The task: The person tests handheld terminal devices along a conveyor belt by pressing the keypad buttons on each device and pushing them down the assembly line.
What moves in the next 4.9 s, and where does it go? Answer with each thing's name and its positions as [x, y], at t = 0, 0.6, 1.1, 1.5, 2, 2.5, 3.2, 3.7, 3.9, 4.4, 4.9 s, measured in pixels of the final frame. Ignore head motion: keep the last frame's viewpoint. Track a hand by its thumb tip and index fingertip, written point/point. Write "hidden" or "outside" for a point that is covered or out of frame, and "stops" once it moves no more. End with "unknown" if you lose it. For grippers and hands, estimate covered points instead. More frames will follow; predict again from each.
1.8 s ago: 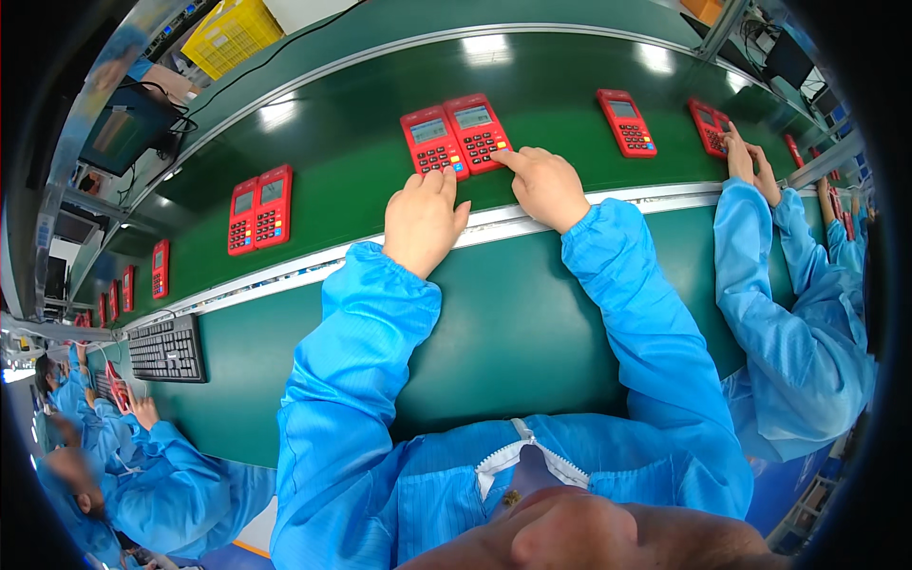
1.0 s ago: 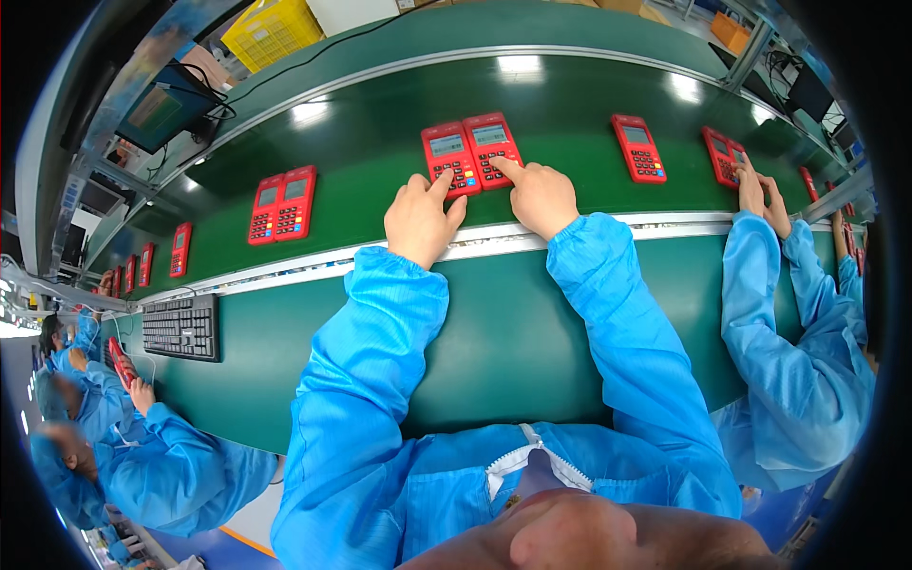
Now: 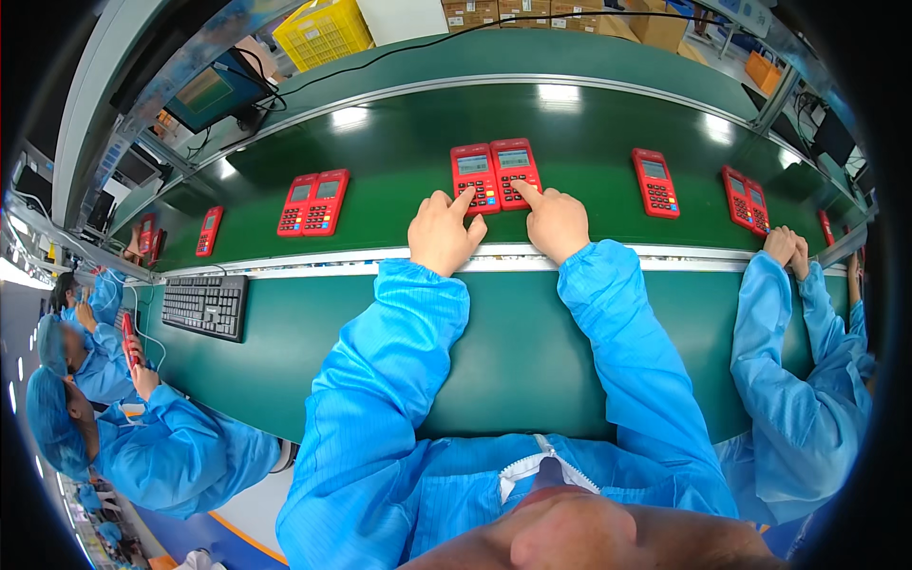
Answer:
left hand: [478, 219]/[470, 193] [452, 225]/[457, 194] [488, 251]/[492, 229] [549, 414]/[556, 414] [541, 383]/[576, 413] [560, 380]/[594, 405] [561, 386]/[588, 396] [533, 312]/[559, 331] [560, 331]/[566, 358] [561, 323]/[564, 354] [569, 321]/[548, 347]
right hand: [535, 209]/[518, 182] [528, 209]/[511, 192] [537, 229]/[520, 213] [537, 376]/[509, 354] [553, 416]/[550, 379] [552, 399]/[549, 365] [542, 400]/[534, 363] [543, 361]/[529, 326] [551, 378]/[536, 320] [546, 360]/[533, 317] [551, 354]/[527, 320]

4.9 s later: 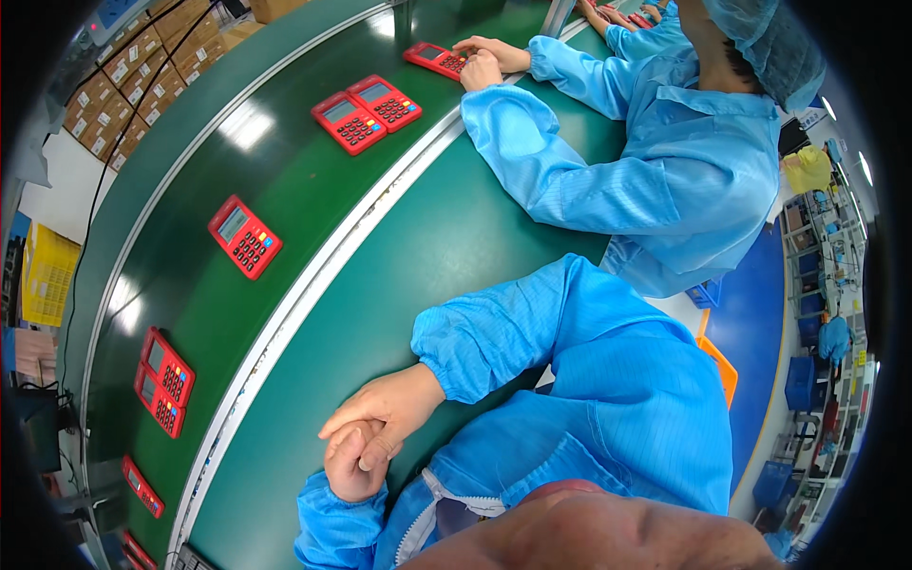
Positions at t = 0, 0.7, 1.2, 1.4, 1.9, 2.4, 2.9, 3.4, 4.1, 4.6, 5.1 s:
red handheld payment terminal: [245, 237] [245, 237] [245, 237] [245, 237] [198, 287] [213, 259] [217, 251] [200, 291] stops
red handheld payment terminal: [348, 123] [348, 123] [348, 123] [302, 147] [249, 207] [243, 221] [220, 259] stops
left hand: [346, 431]/[362, 460] [340, 430]/[370, 457] [303, 463]/[322, 449] [271, 408]/[274, 407] [244, 293]/[186, 283] [256, 269]/[195, 256] [256, 267]/[194, 255] [271, 334]/[221, 303] [266, 328]/[210, 305] [250, 342]/[207, 320] [226, 344]/[186, 332]
right hand: [370, 470]/[327, 438] [362, 468]/[334, 453] [330, 197]/[356, 175] [303, 183]/[343, 152] [268, 231]/[258, 174] [274, 212]/[261, 195] [286, 207]/[260, 207] [306, 245]/[275, 241] [286, 258]/[250, 252] [278, 278]/[243, 270] [244, 288]/[217, 283]

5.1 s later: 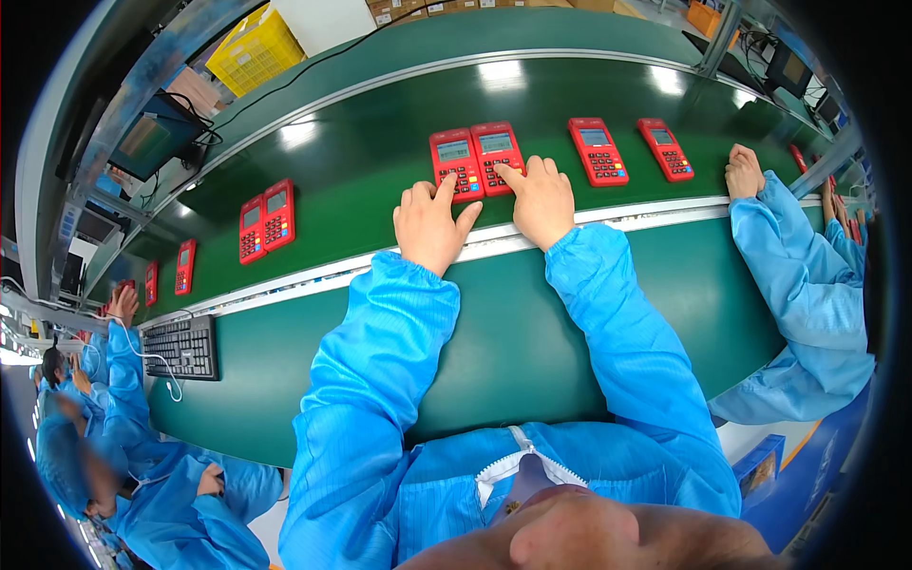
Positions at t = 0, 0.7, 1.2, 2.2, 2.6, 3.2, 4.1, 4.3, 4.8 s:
red handheld payment terminal: [665, 150] [665, 150] [665, 150] [665, 150] [665, 150] [599, 148] [534, 163] [514, 173] [514, 173]
left hand: [475, 208]/[450, 177] [454, 207]/[433, 177] [445, 218]/[423, 186] [436, 229]/[418, 197] [440, 263]/[416, 234] [498, 239]/[478, 190] [534, 199]/[491, 149] [521, 207]/[490, 154] [478, 216]/[453, 169]
right hand: [519, 188]/[501, 169] [501, 187]/[483, 166] [490, 197]/[471, 175] [495, 208]/[469, 189] [493, 246]/[471, 229] [595, 171]/[623, 141] [580, 181]/[563, 161] [578, 188]/[559, 168] [561, 183]/[545, 168]

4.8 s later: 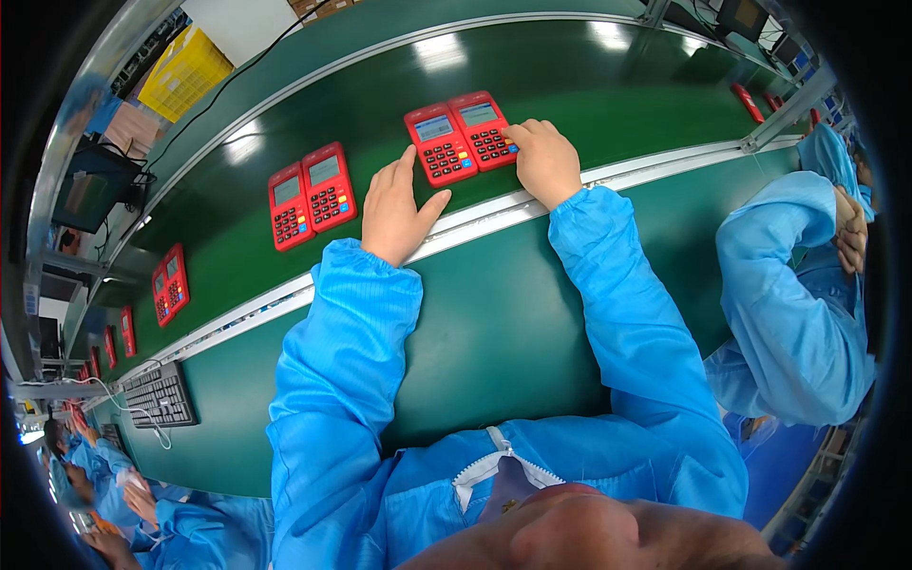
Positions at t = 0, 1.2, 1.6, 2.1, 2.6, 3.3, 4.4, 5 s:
left hand: [442, 194]/[409, 148] [461, 216]/[439, 178] [435, 193]/[408, 162] [430, 181]/[405, 153] [417, 181]/[390, 154] [416, 199]/[387, 172] [397, 230]/[373, 200] [507, 404]/[476, 323]
right hand: [526, 147]/[507, 133] [510, 178]/[489, 159] [494, 166]/[463, 143] [489, 154]/[459, 133] [476, 151]/[447, 133] [471, 172]/[439, 152] [454, 196]/[426, 183] [478, 389]/[452, 344]

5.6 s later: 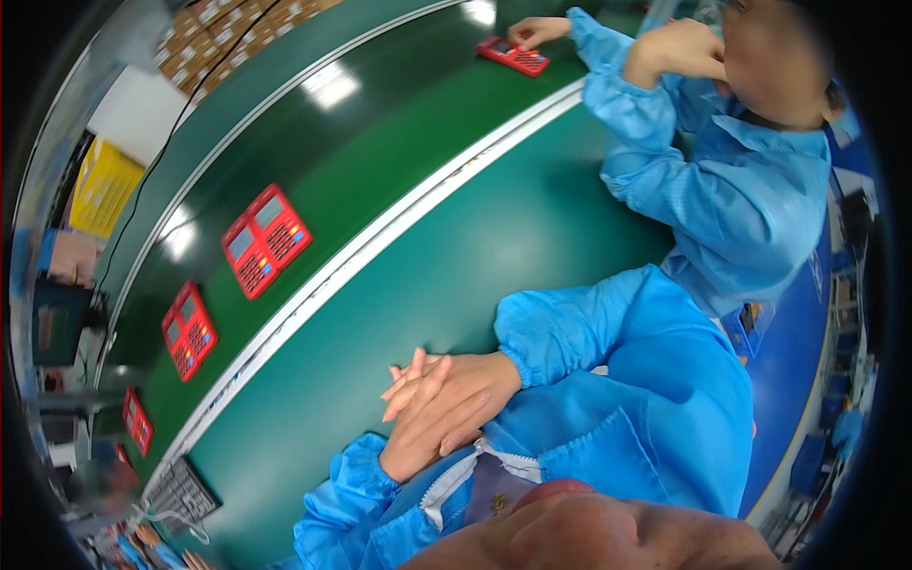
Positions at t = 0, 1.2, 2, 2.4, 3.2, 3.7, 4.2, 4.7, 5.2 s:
left hand: [468, 424]/[486, 394] [462, 423]/[447, 379] [455, 429]/[440, 379] [451, 424]/[444, 384] [430, 438]/[433, 401] [420, 450]/[430, 415] [422, 448]/[432, 414] [428, 441]/[442, 406] [446, 444]/[431, 394]
right hand: [447, 450]/[405, 439] [424, 471]/[382, 444] [449, 451]/[406, 422] [446, 433]/[390, 433] [431, 452]/[376, 461] [427, 461]/[376, 478] [425, 461]/[379, 477] [426, 449]/[379, 460] [423, 443]/[389, 453]

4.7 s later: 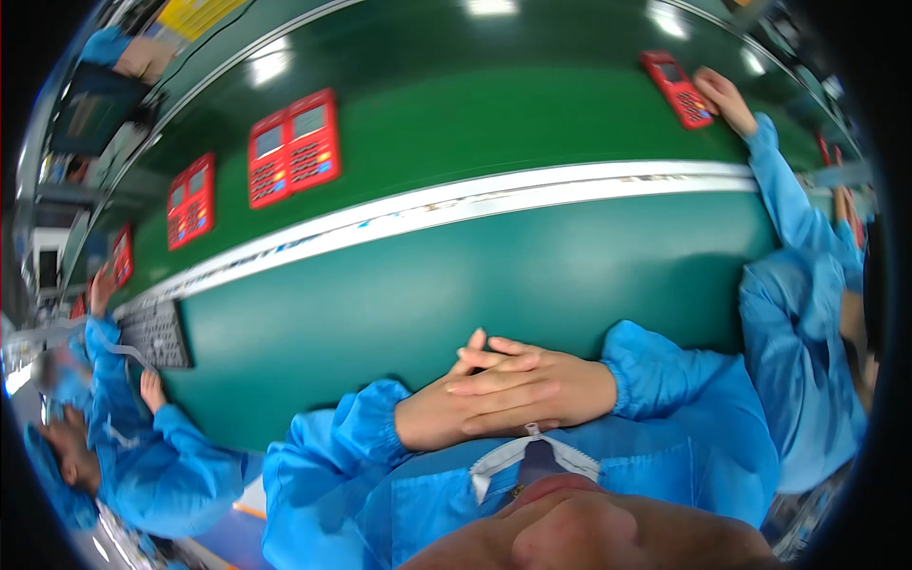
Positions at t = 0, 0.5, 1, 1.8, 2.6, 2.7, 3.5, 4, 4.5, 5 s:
left hand: [522, 424]/[557, 394] [534, 434]/[566, 379] [534, 433]/[569, 396] [522, 427]/[561, 400] [536, 436]/[570, 388] [535, 435]/[568, 389] [541, 435]/[573, 399] [532, 431]/[566, 397] [538, 432]/[570, 398] [534, 422]/[573, 385]
right hand: [509, 429]/[462, 423] [507, 420]/[467, 415] [513, 426]/[470, 407] [510, 415]/[471, 412] [512, 420]/[471, 415] [516, 423]/[472, 420] [517, 435]/[470, 433] [516, 430]/[469, 431] [499, 428]/[456, 421] [534, 424]/[494, 415]

